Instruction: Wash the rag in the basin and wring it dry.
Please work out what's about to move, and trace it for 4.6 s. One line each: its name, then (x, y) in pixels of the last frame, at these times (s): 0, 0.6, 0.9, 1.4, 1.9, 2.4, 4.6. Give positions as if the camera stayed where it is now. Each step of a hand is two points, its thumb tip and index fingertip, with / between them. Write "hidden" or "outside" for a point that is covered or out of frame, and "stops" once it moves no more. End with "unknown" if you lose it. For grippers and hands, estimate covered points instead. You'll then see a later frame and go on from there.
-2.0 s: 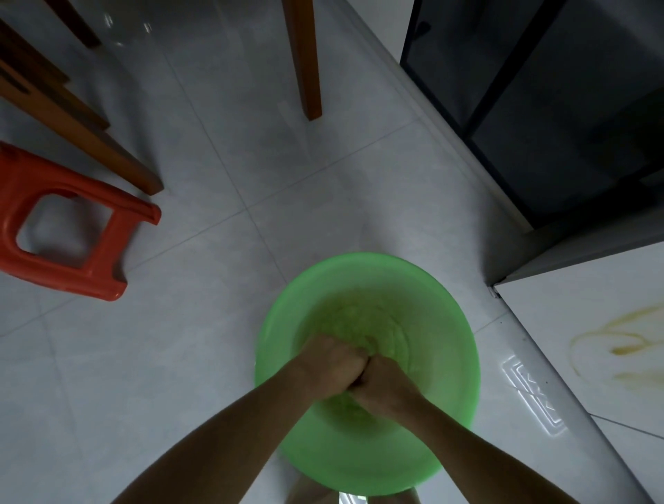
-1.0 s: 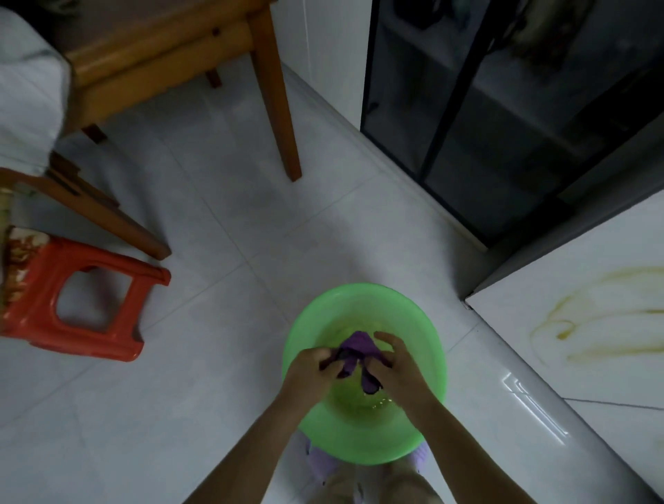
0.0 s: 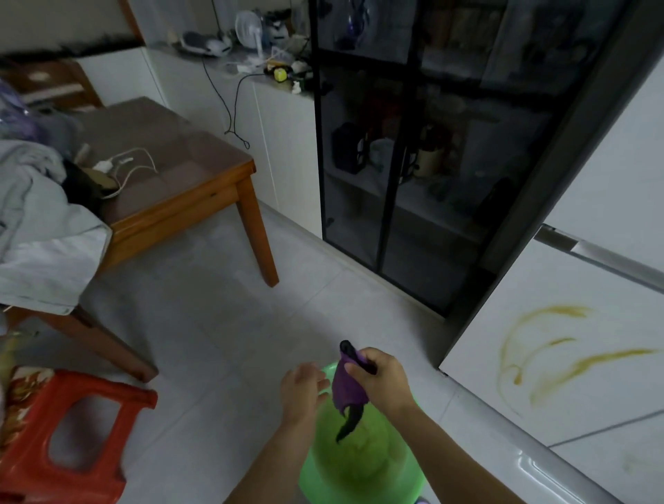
purple and black rag: (350, 388) (342, 378) (354, 374) (405, 350) (433, 360) (402, 324) outside
left hand: (321, 367)/(330, 370) (300, 359)/(348, 356) (315, 339)/(362, 350) (400, 338)/(396, 345) (431, 371)/(398, 337) (372, 315)/(378, 323) (612, 275)/outside
right hand: (347, 367)/(350, 371) (355, 359)/(361, 353) (363, 356)/(371, 361) (419, 324)/(422, 333) (413, 333)/(430, 334) (408, 323)/(409, 323) outside

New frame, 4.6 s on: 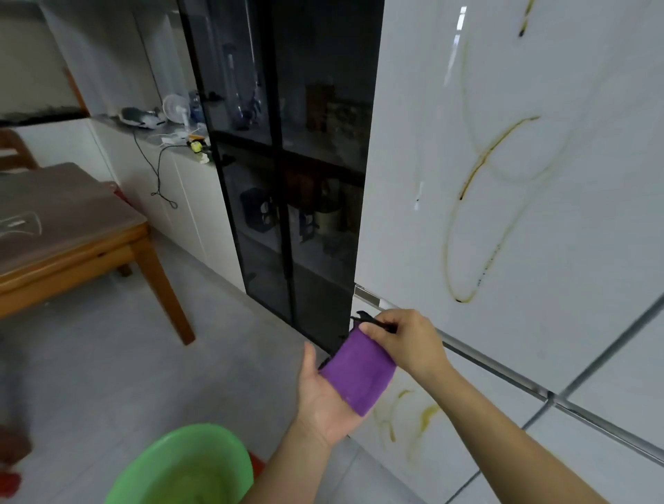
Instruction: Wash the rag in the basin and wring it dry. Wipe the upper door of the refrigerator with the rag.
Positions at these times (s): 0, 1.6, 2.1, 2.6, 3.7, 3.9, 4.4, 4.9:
purple and black rag: (360, 367) hidden hidden hidden hidden hidden outside hidden
left hand: (313, 335)/(369, 344) outside outside outside outside outside outside outside

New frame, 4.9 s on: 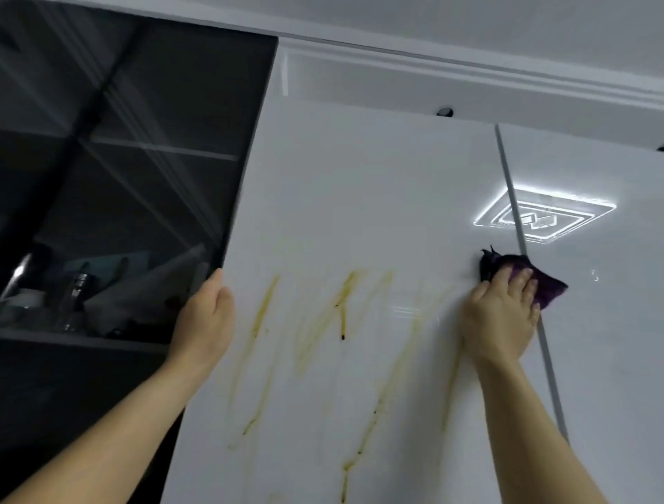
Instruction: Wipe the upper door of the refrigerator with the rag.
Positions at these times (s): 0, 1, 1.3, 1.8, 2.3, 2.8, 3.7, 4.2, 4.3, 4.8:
purple and black rag: (522, 276) (511, 316) (465, 322) (231, 336) (512, 371) (268, 369) outside outside outside outside
left hand: (222, 288)/(241, 273) (214, 341)/(239, 320) (210, 340)/(223, 316) (186, 363)/(212, 360) (217, 391)/(231, 373) (188, 401)/(194, 373) outside/(199, 462) outside/(156, 475) outside/(153, 489) outside
right hand: (486, 285)/(511, 265) (483, 346)/(499, 310) (426, 345)/(451, 311) (200, 393)/(210, 341) (484, 411)/(496, 365) (236, 418)/(256, 362) outside/(524, 490) outside outside outside

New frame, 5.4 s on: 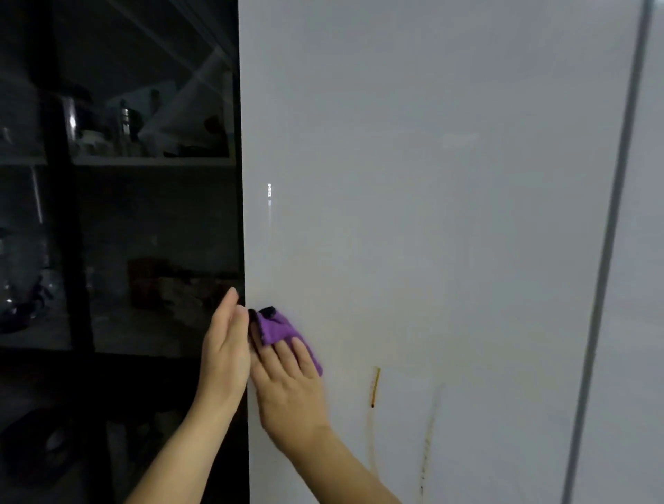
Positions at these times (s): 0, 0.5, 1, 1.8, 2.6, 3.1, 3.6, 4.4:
purple and black rag: (280, 331) (397, 346) (489, 357) (558, 490) outside (297, 387) (522, 408) (268, 455)
left hand: (241, 305)/(235, 284) (401, 381)/(391, 340) (479, 427)/(442, 390) (501, 440)/(502, 436) (356, 495)/(364, 480) (332, 388)/(284, 373) (557, 449)/(530, 400) (306, 451)/(250, 447)
right hand: (266, 384)/(255, 339) (394, 389)/(384, 351) (505, 392)/(488, 359) (627, 496)/(522, 458) (463, 469)/outside (494, 477)/(449, 423) (618, 448)/(577, 411) (563, 473)/(527, 435)

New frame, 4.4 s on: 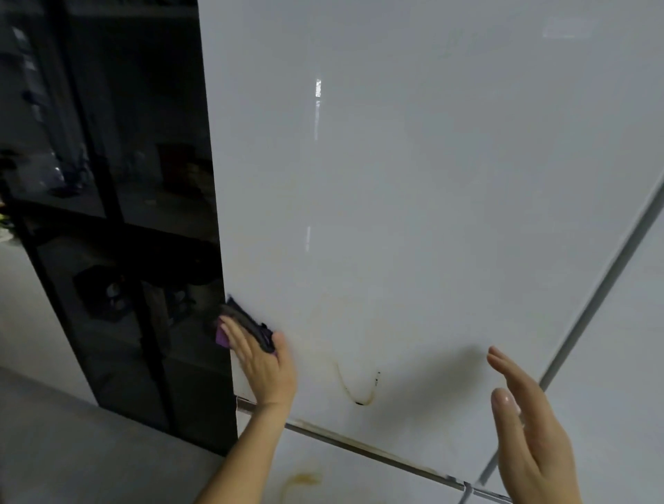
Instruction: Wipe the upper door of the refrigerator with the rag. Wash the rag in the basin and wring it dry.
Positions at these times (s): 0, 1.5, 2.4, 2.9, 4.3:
purple and black rag: (243, 326) (258, 373) (441, 421) (264, 381) outside
left hand: (276, 330)/(230, 318) (293, 371)/(247, 367) (433, 451)/(446, 420) (282, 381)/(251, 372) outside
right hand: (507, 397)/(486, 357) (447, 430)/(439, 388) (567, 492)/(539, 438) (475, 481)/(460, 435) outside

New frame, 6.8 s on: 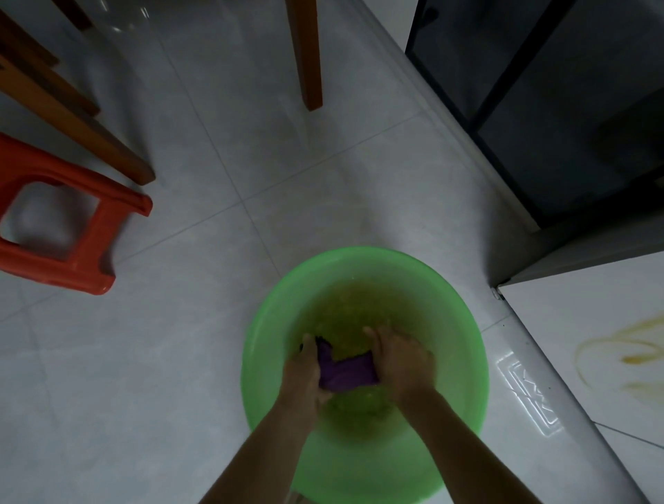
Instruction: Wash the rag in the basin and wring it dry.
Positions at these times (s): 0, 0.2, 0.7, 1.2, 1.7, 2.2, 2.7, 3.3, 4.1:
purple and black rag: (344, 369) (352, 350) (328, 379) (344, 351) (350, 355) (341, 349) hidden hidden (347, 372)
left hand: (312, 334)/(326, 340) (314, 331)/(306, 322) unknown
right hand: (360, 327)/(367, 338) (349, 386)/(357, 345) (287, 380)/(291, 366) (360, 353)/(368, 343) (342, 335)/(350, 330) (376, 389)/(369, 363) (365, 380)/(367, 372) (330, 407)/(364, 406) (374, 404)/(384, 377)

